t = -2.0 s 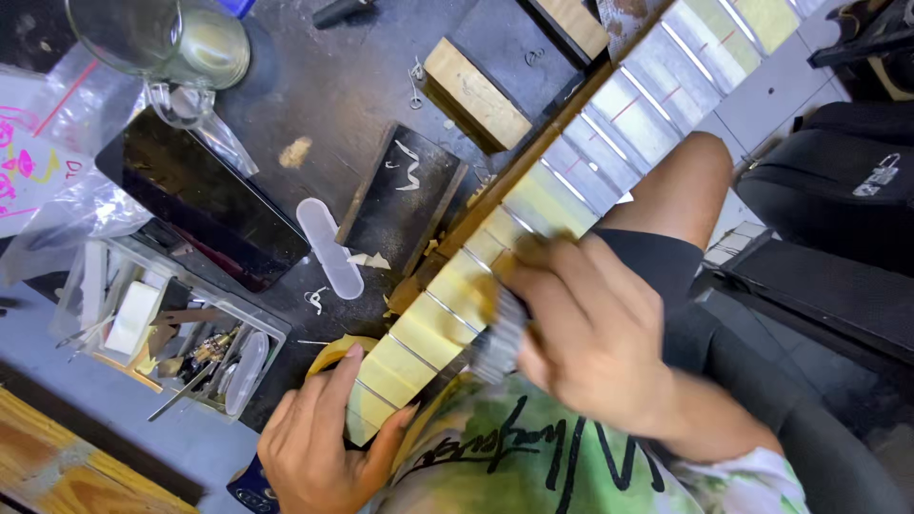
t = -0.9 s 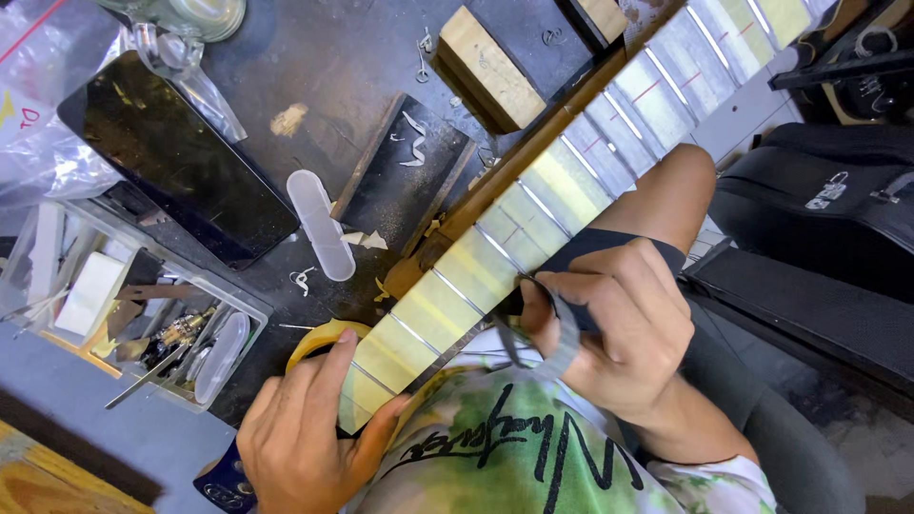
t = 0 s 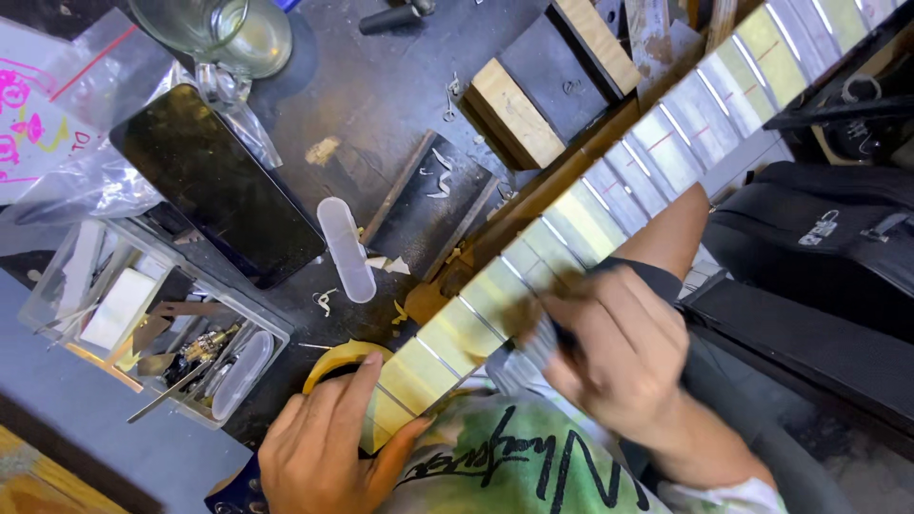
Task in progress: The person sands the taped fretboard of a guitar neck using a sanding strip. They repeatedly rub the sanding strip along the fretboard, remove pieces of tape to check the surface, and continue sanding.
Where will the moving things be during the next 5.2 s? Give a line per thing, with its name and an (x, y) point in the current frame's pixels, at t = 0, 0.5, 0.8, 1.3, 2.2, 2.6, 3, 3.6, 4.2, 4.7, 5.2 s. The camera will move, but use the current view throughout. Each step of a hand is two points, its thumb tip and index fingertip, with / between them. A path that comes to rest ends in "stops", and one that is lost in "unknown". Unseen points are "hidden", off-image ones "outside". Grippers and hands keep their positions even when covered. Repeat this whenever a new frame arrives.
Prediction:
grey sanding strip: (531, 353) (475, 314) (497, 333) (488, 317) (539, 358) (554, 371) (537, 377) (489, 331) (536, 360) (485, 304) (532, 351)
guitar with taped fretboard: (583, 226) (575, 212) (577, 212) (575, 213) (579, 224) (580, 222) (580, 222) (576, 212) (584, 219) (578, 205) (579, 219)
right hand: (541, 350)/(546, 307) (492, 263)/(508, 271) (517, 300)/(522, 290) (521, 267)/(523, 279) (518, 317)/(536, 302) (539, 309)/(562, 316) (536, 315)/(559, 314) (505, 261)/(513, 275) (520, 314)/(547, 305) (498, 254)/(514, 265) (506, 310)/(531, 287)

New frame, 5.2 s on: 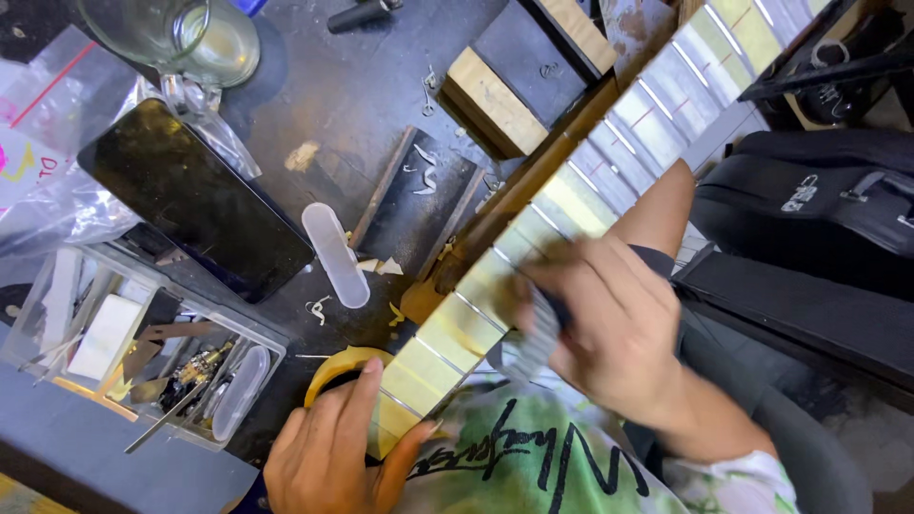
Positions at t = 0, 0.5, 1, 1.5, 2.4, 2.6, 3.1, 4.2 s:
grey sanding strip: (534, 343) (554, 354) (511, 310) (485, 298) (577, 352) (573, 351) (557, 335) (558, 319)
guitar with taped fretboard: (568, 207) (569, 212) (566, 200) (562, 188) (565, 208) (565, 207) (562, 212) (557, 202)
right hand: (505, 304)/(527, 279) (534, 310)/(552, 303) (490, 279)/(523, 272) (511, 249)/(522, 259) (555, 301)/(564, 292) (546, 309)/(559, 294) (538, 312)/(546, 288) (532, 283)/(547, 290)

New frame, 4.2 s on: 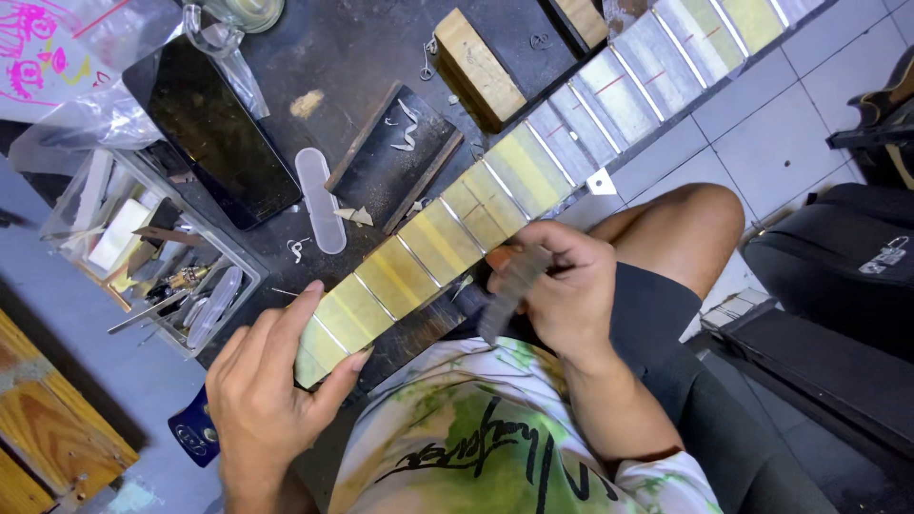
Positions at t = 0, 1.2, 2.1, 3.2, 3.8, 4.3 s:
grey sanding strip: (511, 291) (557, 290) (562, 301) (562, 315) (454, 180) (572, 254)
piece of yellow masking tape with red mark: (473, 216) (473, 216) (482, 220) (481, 226) (423, 166) (525, 210)
right hand: (491, 251)/(505, 259) (504, 245)/(520, 258) (506, 249)/(519, 260) (525, 265)/(540, 226) (432, 118)/(425, 150) unknown

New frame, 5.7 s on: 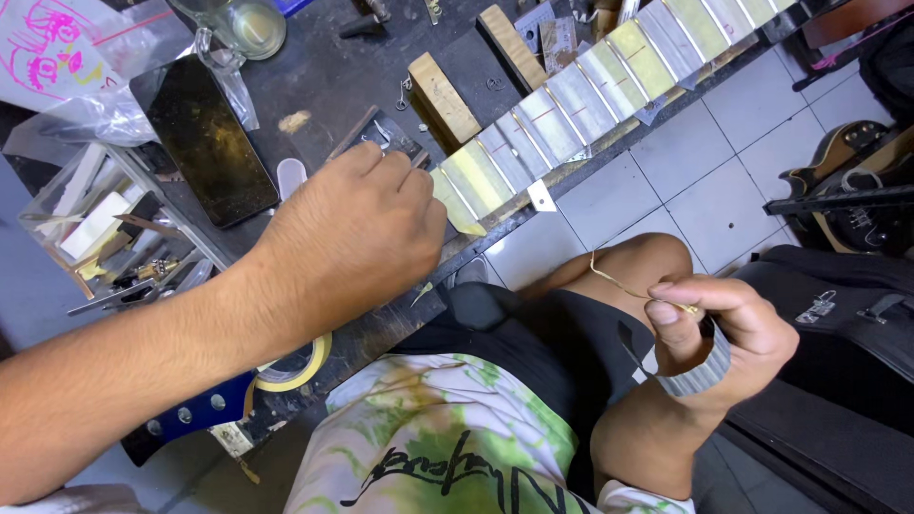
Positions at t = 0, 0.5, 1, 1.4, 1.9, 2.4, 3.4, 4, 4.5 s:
grey sanding strip: (700, 376) (625, 376) (599, 222) (468, 150) (476, 151) (449, 134) (478, 107) (475, 124) (430, 119)
guitar with taped fretboard: (477, 178) (477, 178) (457, 162) (450, 170) (456, 150) (458, 165) (464, 152) stops
piece of yellow masking tape with red mark: (631, 291) (550, 293) (382, 351) (371, 349) (379, 343) (380, 350) stops
left hand: (409, 206)/(397, 239) (421, 285)/(436, 214) (377, 352)/(365, 348) (373, 350)/(362, 343) (374, 347)/(368, 342) (376, 354)/(370, 345) (375, 347)/(369, 339) stops
right hand: (653, 295)/(667, 292) (575, 324)/(579, 310) (576, 158)/(542, 233) (440, 86)/(402, 144) (473, 92)/(427, 140) (427, 82)/(391, 137) (460, 64)/(432, 112) (452, 82)/(422, 128) (411, 80)/(388, 134)

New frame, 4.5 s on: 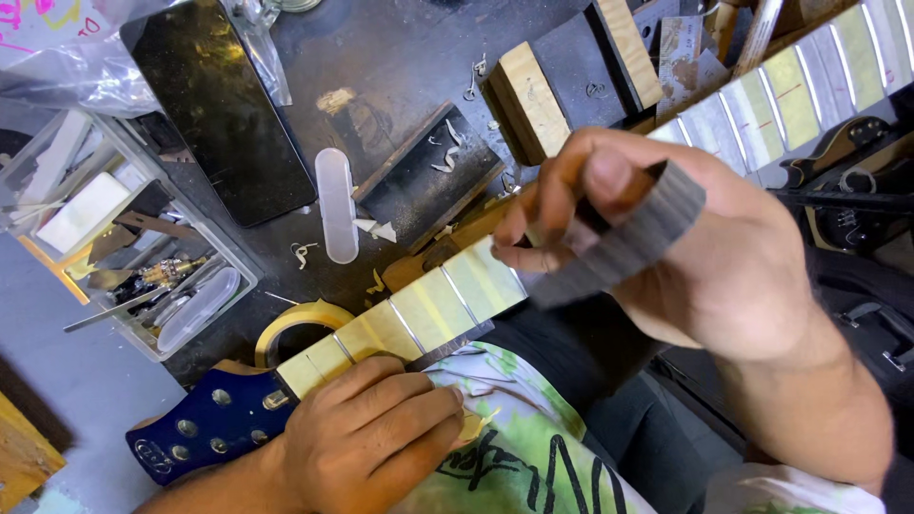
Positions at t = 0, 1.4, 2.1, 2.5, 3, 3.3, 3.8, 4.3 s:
grey sanding strip: (628, 243) (508, 231) (533, 233) (541, 246) (545, 292) (622, 219) (550, 284) (598, 227)
right hand: (605, 181)/(554, 240) (534, 244)/(511, 251) (534, 242)/(498, 232) (488, 242)/(490, 240) (506, 254)/(510, 253) (577, 158)/(584, 162) (498, 254)/(503, 248) (532, 187)/(574, 176)

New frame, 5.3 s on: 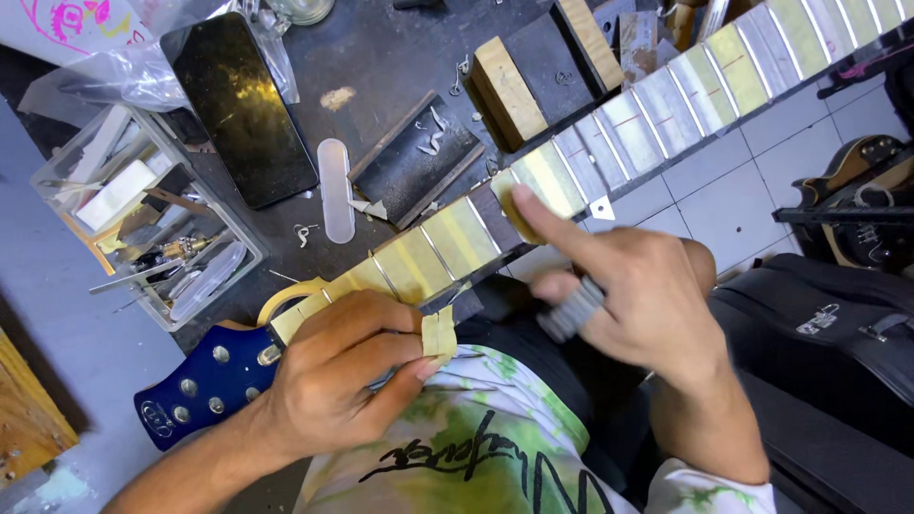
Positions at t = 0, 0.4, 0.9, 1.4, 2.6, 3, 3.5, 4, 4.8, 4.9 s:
grey sanding strip: (573, 310) (547, 295) (601, 349) (604, 347) (546, 286) (586, 395) (609, 383) (567, 323) (555, 305) (553, 304)
piece of yellow masking tape with red mark: (438, 334) (440, 338) (437, 338) (438, 339) (435, 341) (449, 356) (505, 328) (493, 257) (495, 223) (493, 223)
left hand: (431, 358)/(422, 357) (429, 363)/(423, 360) (426, 364)/(422, 359) (429, 362)/(425, 359) (424, 368)/(419, 362) (430, 377)/(439, 352) (490, 434)/(482, 300) (472, 240)/(469, 224) (478, 172)/(462, 191) (478, 172)/(462, 191)
right hand: (535, 290)/(517, 208) (509, 278)/(497, 197) (554, 286)/(560, 240) (567, 279)/(556, 275) (510, 263)/(504, 193) (525, 370)/(513, 382) (527, 341)/(548, 363) (512, 287)/(523, 298) (519, 253)/(528, 278) (518, 252)/(527, 278)

